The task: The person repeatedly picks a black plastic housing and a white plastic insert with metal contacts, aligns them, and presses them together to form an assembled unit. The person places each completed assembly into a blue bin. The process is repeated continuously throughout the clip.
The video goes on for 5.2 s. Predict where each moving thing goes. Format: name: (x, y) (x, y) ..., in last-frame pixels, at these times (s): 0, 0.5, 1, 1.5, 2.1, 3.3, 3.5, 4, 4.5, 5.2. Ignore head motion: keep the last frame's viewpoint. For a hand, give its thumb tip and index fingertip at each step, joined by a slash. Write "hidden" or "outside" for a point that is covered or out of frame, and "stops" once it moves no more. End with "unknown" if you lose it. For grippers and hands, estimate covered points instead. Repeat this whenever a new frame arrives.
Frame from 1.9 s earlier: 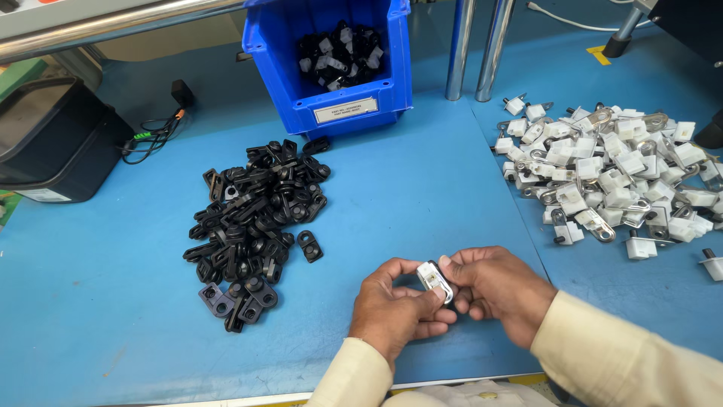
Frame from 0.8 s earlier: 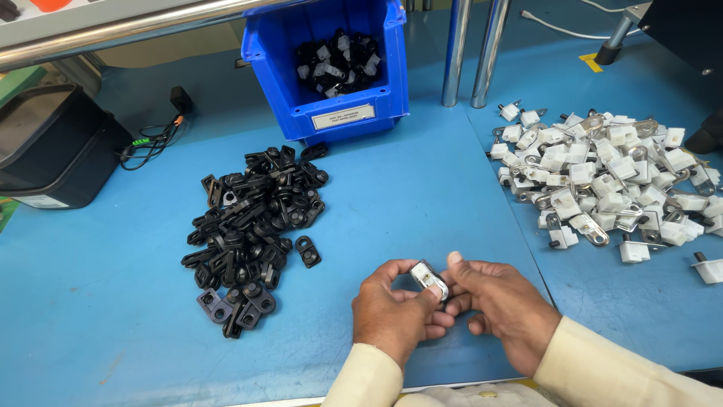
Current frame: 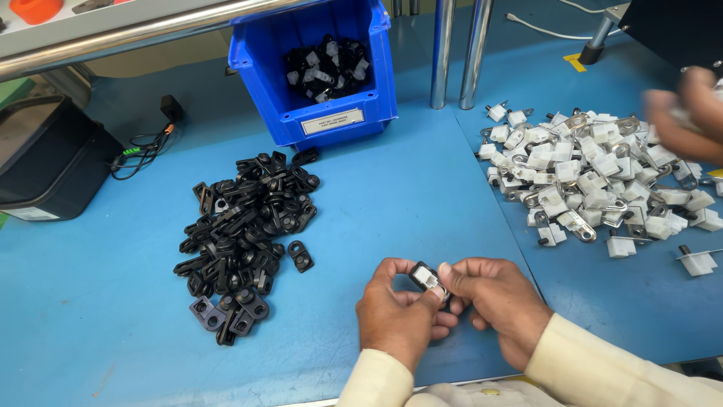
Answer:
black plastic housing: (428, 279) (425, 275) (426, 270) (433, 284) (448, 273) (444, 268) (444, 268) (455, 281) (455, 286) (464, 278)
white insert with metal contact: (427, 279) (425, 278) (426, 274) (434, 288) (448, 278) (445, 273) (446, 271) (456, 286) (457, 292) (459, 281)
left hand: (442, 283)/(422, 272) (436, 280)/(417, 269) (437, 275)/(416, 266) (447, 285)/(437, 282) (443, 276)/(452, 285) (452, 269)/(442, 280) (449, 265)/(440, 278) (466, 287)/(450, 289) (470, 289)/(455, 291) (460, 277)/(452, 291)
right hand: (440, 269)/(443, 292) (441, 268)/(439, 289) (447, 263)/(445, 283) (450, 273)/(457, 280) (458, 260)/(456, 280) (464, 264)/(457, 273) (472, 255)/(458, 275) (457, 257)/(461, 275) (464, 270)/(464, 282) (477, 299)/(458, 260)

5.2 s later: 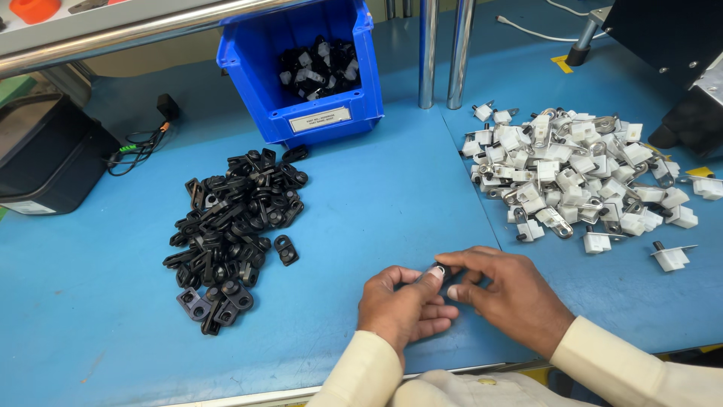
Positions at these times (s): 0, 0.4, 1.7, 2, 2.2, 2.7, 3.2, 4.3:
black plastic housing: (286, 250) (286, 250) (291, 245) (366, 247) (384, 252) (385, 264) (388, 267) (411, 260)
white insert with metal contact: (530, 231) (530, 231) (530, 231) (530, 231) (527, 246) (450, 246) (438, 234) (412, 244)
left hand: (437, 270)/(430, 284) (439, 273)/(431, 265) (292, 256)/(283, 247) (366, 255)/(365, 257) (364, 244)/(378, 266) (377, 264)/(370, 263) (378, 263)/(370, 265) (404, 260)/(395, 267)
right hand: (454, 292)/(437, 254) (449, 276)/(439, 257) (510, 244)/(511, 215) (536, 256)/(532, 226) (519, 258)/(515, 230) (451, 269)/(439, 233) (450, 252)/(436, 227) (413, 255)/(412, 231)

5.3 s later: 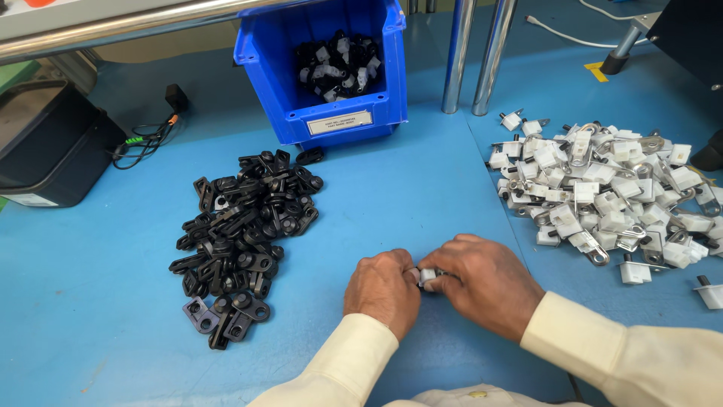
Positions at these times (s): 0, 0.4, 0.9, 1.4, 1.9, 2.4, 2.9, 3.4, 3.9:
white insert with metal contact: (428, 277) (422, 266) (427, 256) (429, 255) (427, 263) (428, 264) (426, 266) (405, 276) (412, 299)
left hand: (411, 267)/(412, 278) (448, 286)/(426, 303) (432, 268)/(426, 286) (434, 268)/(425, 285) (423, 264)/(421, 289) (441, 270)/(429, 291) (433, 275)/(432, 287) (419, 281)/(418, 288) (428, 294)/(416, 278)
right hand: (431, 285)/(424, 265) (428, 267)/(421, 253) (436, 262)/(417, 249) (430, 256)/(417, 248) (424, 263)/(421, 247) (422, 254)/(425, 258) (420, 251)/(429, 256) (434, 237)/(434, 268) (422, 263)/(434, 283)

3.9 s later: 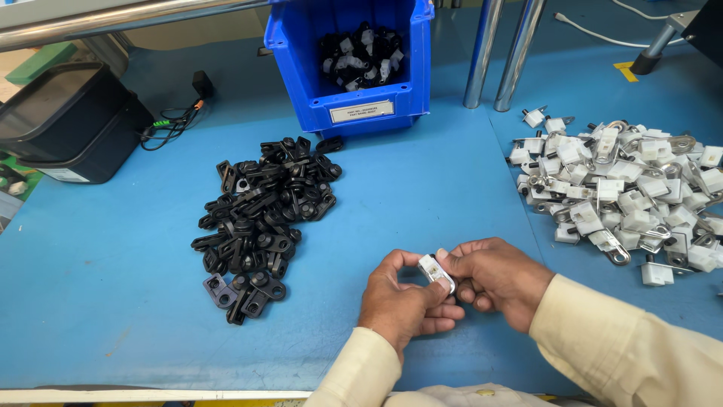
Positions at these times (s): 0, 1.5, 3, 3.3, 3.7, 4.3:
black plastic housing: (441, 275) (435, 273) (430, 263) (445, 274) (450, 270) (460, 258)
white insert with metal contact: (435, 272) (432, 271) (429, 265) (447, 279) (452, 277) (460, 263)
left hand: (443, 282)/(431, 266) (442, 278)/(425, 263) (446, 264)/(424, 265) (456, 272)/(451, 275) (462, 273)/(458, 276) (459, 265)/(464, 280)
right hand: (438, 253)/(448, 273) (451, 254)/(448, 284) (455, 257)/(453, 274) (457, 258)/(460, 264) (467, 254)/(465, 269) (474, 255)/(470, 277)

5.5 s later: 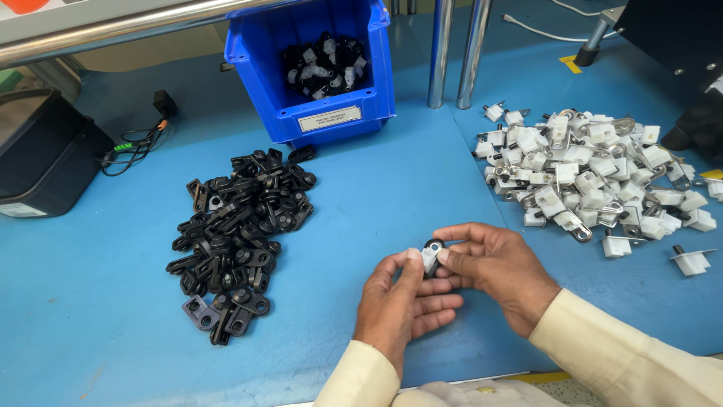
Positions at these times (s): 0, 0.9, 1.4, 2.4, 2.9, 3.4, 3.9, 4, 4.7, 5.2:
black plastic housing: (433, 251) (444, 256) (385, 219) hidden hidden hidden hidden hidden hidden hidden
white insert with metal contact: (428, 259) (440, 257) (378, 220) hidden hidden hidden hidden hidden hidden hidden
black plastic housing: (216, 202) (216, 202) (216, 202) (219, 176) (383, 245) (411, 278) (423, 281) (422, 281) (423, 281) (443, 276)
white insert with metal contact: (616, 246) (616, 246) (616, 246) (616, 246) (616, 246) (618, 243) (524, 248) (486, 250) (470, 250) (452, 263)
left hand: (415, 246)/(431, 263) (441, 271)/(434, 259) (377, 302)/(373, 293) (240, 188)/(227, 169) (377, 252)/(376, 249) (402, 272)/(401, 264) (411, 276)/(404, 272) (410, 276)/(401, 268) (412, 273)/(405, 277) (434, 273)/(419, 278)
right hand: (444, 254)/(435, 238) (457, 259)/(443, 242) (395, 213)/(380, 199) (383, 296)/(376, 292) (391, 248)/(387, 233) (585, 247)/(600, 224) (528, 254)/(529, 239) (485, 256)/(485, 238) (467, 259)/(472, 235) (448, 271)/(453, 249)

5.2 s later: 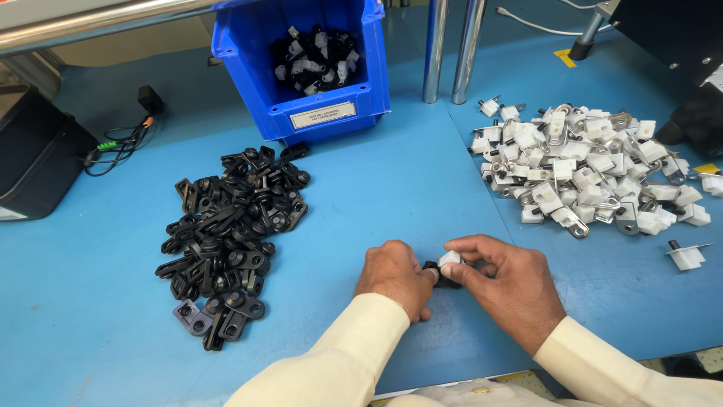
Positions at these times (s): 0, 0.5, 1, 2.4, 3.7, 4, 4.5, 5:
black plastic housing: (441, 276) (432, 275) (432, 272) (443, 268) (430, 260) (428, 274) (429, 276) (414, 272)
white insert with metal contact: (450, 262) (439, 269) (437, 266) (437, 250) (433, 254) (427, 266) (426, 275) (410, 273)
left hand: (432, 272)/(417, 278) (418, 271)/(424, 278) (412, 271)/(424, 275) (439, 263)/(434, 280) (444, 263)/(439, 278) (432, 273)/(428, 281) (433, 282)/(419, 264) (416, 278)/(406, 264)
right hand: (446, 270)/(451, 247) (439, 281)/(434, 257) (438, 277)/(433, 255) (432, 252)/(426, 245) (427, 247)/(437, 253) (430, 228)/(435, 259) (424, 256)/(439, 274) (434, 265)/(433, 273)

